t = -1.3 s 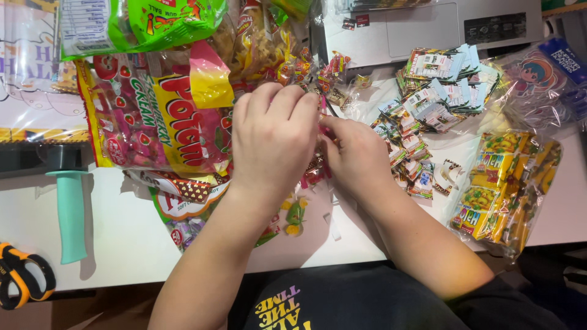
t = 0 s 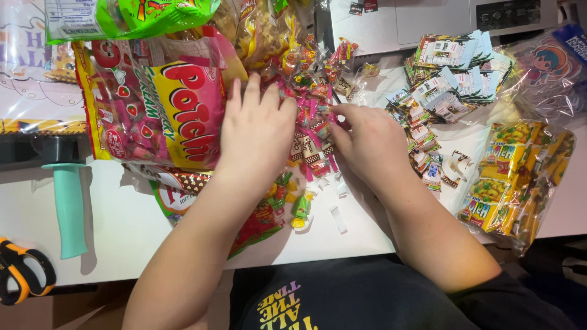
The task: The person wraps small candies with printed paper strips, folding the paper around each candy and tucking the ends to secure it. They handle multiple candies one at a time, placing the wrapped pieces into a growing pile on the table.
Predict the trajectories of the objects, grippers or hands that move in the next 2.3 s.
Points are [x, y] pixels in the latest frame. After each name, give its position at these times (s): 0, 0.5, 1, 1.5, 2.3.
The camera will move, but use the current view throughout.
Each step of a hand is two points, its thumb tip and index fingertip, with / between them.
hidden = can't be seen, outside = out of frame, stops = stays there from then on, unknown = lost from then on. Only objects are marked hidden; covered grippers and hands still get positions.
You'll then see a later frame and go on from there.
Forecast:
small stack of printed paper wrappers: hidden hidden [454, 75] [341, 122] [314, 130]
left hand: [284, 115]/[289, 103] [343, 221]/[344, 186] [338, 180]/[336, 176] [332, 139]/[344, 127] [296, 128]/[326, 115]
right hand: [332, 126]/[334, 108] [428, 88]/[427, 69] [446, 84]/[457, 62] [342, 151]/[347, 151] [335, 150]/[339, 131]

